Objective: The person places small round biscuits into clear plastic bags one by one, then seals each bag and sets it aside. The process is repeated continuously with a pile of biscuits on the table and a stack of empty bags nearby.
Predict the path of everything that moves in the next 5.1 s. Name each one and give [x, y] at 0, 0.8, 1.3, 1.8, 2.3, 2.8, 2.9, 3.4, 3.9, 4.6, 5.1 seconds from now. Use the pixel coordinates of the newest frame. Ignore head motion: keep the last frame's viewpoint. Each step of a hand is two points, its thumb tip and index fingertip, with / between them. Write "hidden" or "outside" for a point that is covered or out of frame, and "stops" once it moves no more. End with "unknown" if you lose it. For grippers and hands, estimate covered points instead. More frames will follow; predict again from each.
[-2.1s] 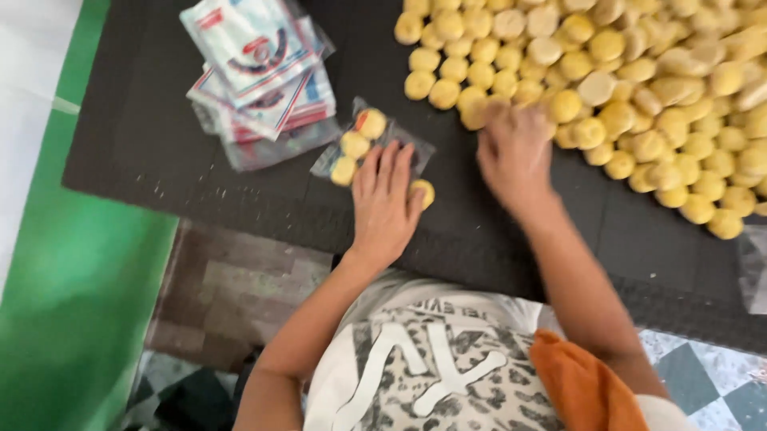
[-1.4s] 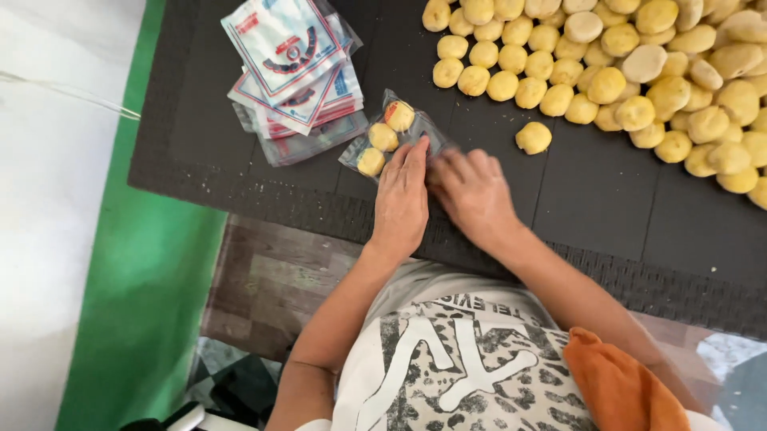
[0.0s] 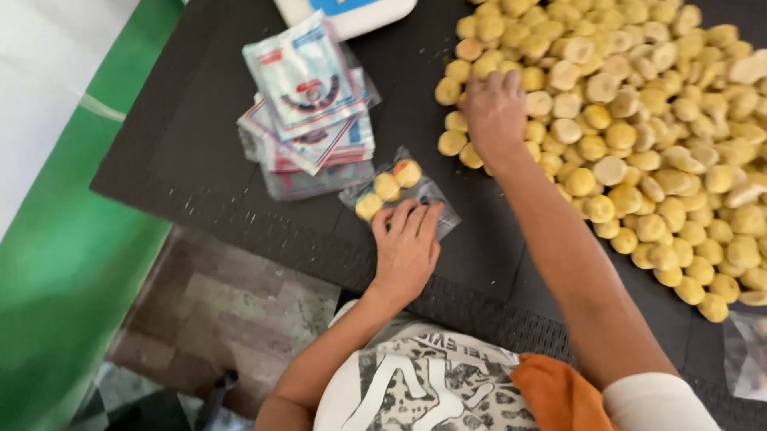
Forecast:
clear printed plastic bag: [398, 198] [399, 208] [400, 207] [395, 196] [419, 197] [407, 195] [409, 193] [407, 190] [403, 189] [400, 185] [397, 186]
round yellow biscuit: hidden [459, 243] [441, 229] [420, 204] hidden hidden hidden hidden hidden hidden hidden
left hand: [429, 226]/[440, 208] [432, 237]/[434, 223] [425, 236]/[430, 221] [403, 226]/[399, 222] [410, 224]/[415, 197] [393, 208]/[407, 194] [384, 208]/[404, 195] [381, 215]/[397, 195] [385, 213]/[394, 191] [382, 200]/[389, 184] [380, 214]/[385, 178]
right hand: [466, 105]/[477, 85] [461, 247]/[461, 230] [435, 242]/[453, 212] [425, 221]/[427, 219] [433, 219]/[427, 200] [433, 222]/[424, 196] [433, 222]/[426, 199] [436, 222]/[426, 197] [409, 234]/[411, 196] [397, 209]/[412, 193] [398, 202]/[407, 196]

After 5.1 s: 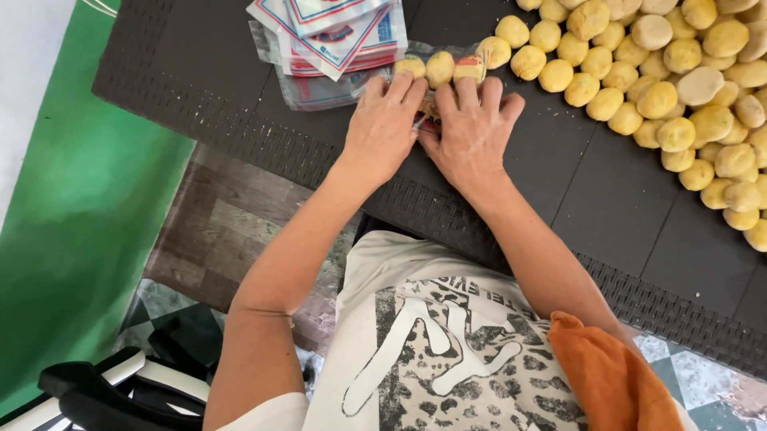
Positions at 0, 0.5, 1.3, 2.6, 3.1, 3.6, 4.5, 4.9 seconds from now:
clear printed plastic bag: [436, 91] [439, 109] [456, 88] [458, 91] [449, 88] [454, 91] [448, 111] [485, 127]
round yellow biscuit: hidden [469, 113] hidden [484, 119] [478, 107] [488, 122] [481, 115] hidden
left hand: [412, 128]/[422, 82] [427, 139]/[434, 102] [476, 124]/[487, 93] [458, 117]/[479, 92] [446, 133]/[473, 88] [485, 124]/[499, 97] [433, 149]/[437, 141] [451, 173]/[461, 172]
right hand: [436, 110]/[449, 101] [457, 141]/[475, 93] [502, 120]/[497, 108] [477, 146]/[503, 95] [479, 125]/[489, 126] [488, 137]/[491, 133] [493, 148]/[491, 142] [471, 155]/[472, 161]

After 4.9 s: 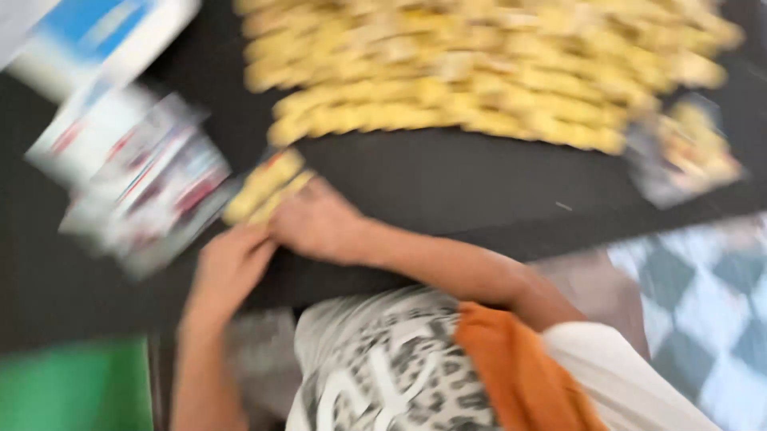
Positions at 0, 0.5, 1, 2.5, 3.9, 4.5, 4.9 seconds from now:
clear printed plastic bag: [270, 192] [646, 124] hidden hidden hidden hidden hidden
clear printed plastic bag: hidden hidden hidden hidden [58, 157] [58, 157] [33, 138]
stack of printed plastic bags: [132, 174] [132, 174] [132, 174] [93, 170] [86, 178] [56, 182] [65, 182]
left hand: [270, 244]/[281, 236] [223, 217]/[230, 206] [162, 202]/[142, 185] [86, 165]/[74, 147] [60, 227]/[24, 216] [38, 205]/outside [94, 177]/[47, 161]
right hand: [271, 221]/[279, 224] [685, 100]/[679, 103] [517, 176]/[534, 162] [311, 179]/[307, 173] [272, 192]/[258, 174] [128, 160]/[119, 130] [165, 237]/[152, 224]

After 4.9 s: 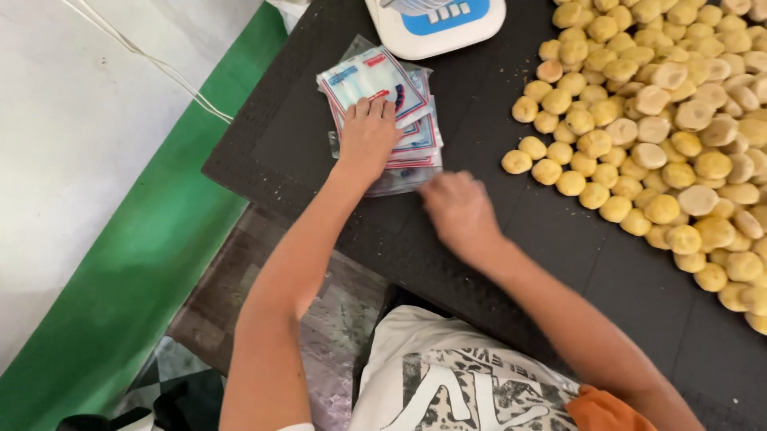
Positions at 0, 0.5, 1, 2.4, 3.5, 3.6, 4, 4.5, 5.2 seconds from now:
clear printed plastic bag: [369, 86] [362, 85] [366, 88] [480, 199] [465, 193] [466, 194] [479, 194] [483, 191] [473, 199]
round yellow biscuit: [516, 162] [516, 162] [516, 162] [516, 162] [502, 200] [511, 209] [514, 239] [518, 235] hidden
left hand: [399, 133]/[390, 109] [398, 120]/[397, 118] [408, 124]/[403, 124] [538, 231]/[519, 223] [492, 238]/[502, 215] [491, 239]/[502, 218] [521, 240]/[530, 218] [529, 242]/[546, 217] [512, 230]/[529, 218]
right hand: [425, 201]/[426, 188] [420, 217]/[421, 193] [426, 215]/[428, 194] [543, 216]/[539, 215] [506, 210]/[526, 187] [513, 223]/[527, 196] [519, 256]/[539, 222] [521, 248]/[540, 240] [552, 120]/[561, 115]

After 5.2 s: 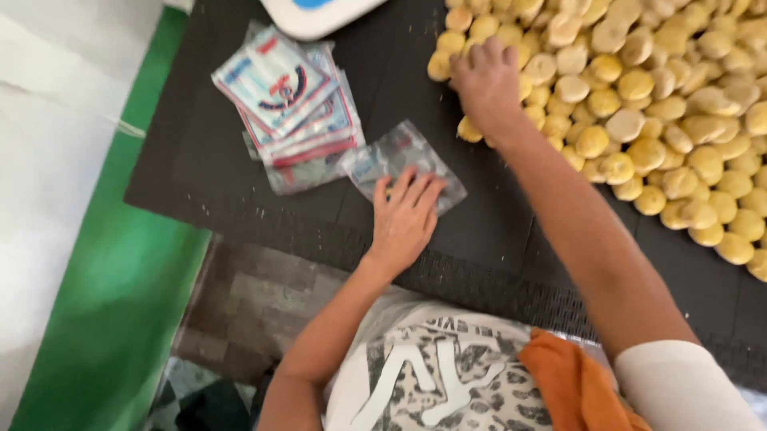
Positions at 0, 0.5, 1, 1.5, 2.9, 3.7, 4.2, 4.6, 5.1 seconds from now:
clear printed plastic bag: [401, 171] [407, 170] [404, 168] [409, 165] [428, 160] [429, 162] [435, 156] stops
round yellow biscuit: hidden [459, 210] [451, 198] [438, 172] [442, 134] stops
left hand: [430, 199]/[442, 184] [443, 204]/[442, 174] [437, 201]/[441, 173] [430, 204]/[435, 180] [427, 195]/[441, 171] [428, 195]/[445, 169] [450, 180]/[455, 158] [465, 191]/[465, 163] [454, 183]/[460, 161]
right hand: [458, 73]/[463, 66] [448, 235]/[469, 201] [454, 211]/[464, 192] [449, 191]/[452, 189] [459, 79]/[448, 52] [435, 80]/[439, 64] [455, 217]/[465, 190] [490, 95]/[503, 58] [457, 220]/[483, 202]

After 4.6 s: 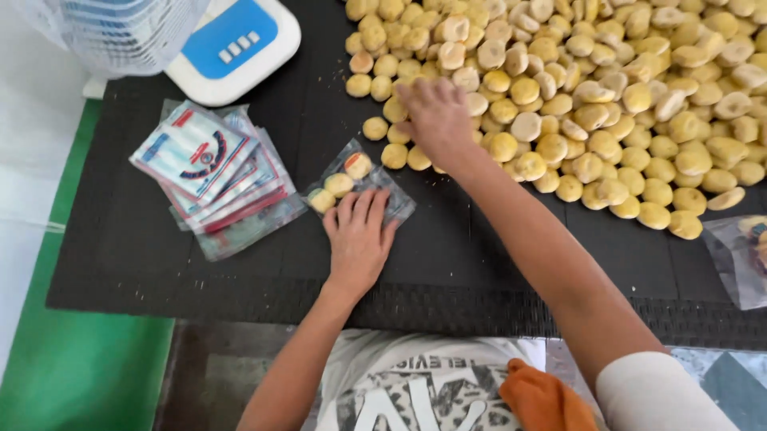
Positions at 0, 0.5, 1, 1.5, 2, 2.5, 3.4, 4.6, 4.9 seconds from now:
round yellow biscuit: hidden [404, 240] [389, 220] [383, 218] hidden hidden hidden hidden hidden
round yellow biscuit: hidden hidden hidden [409, 229] [404, 207] [387, 199] [389, 198] hidden hidden
left hand: [394, 218]/[387, 191] [382, 212]/[383, 190] [405, 223]/[394, 192] [394, 219]/[391, 195] [387, 215]/[385, 195] [374, 212]/[359, 184] [385, 217]/[378, 183] [358, 232]/[350, 210] [351, 233]/[334, 206]
right hand: [401, 125]/[402, 91] [391, 248]/[413, 224] [431, 126]/[435, 105] [396, 245]/[413, 210] [394, 221]/[406, 190] [378, 218]/[394, 191] [403, 216]/[407, 201] [374, 214]/[355, 188] [380, 214]/[352, 197]

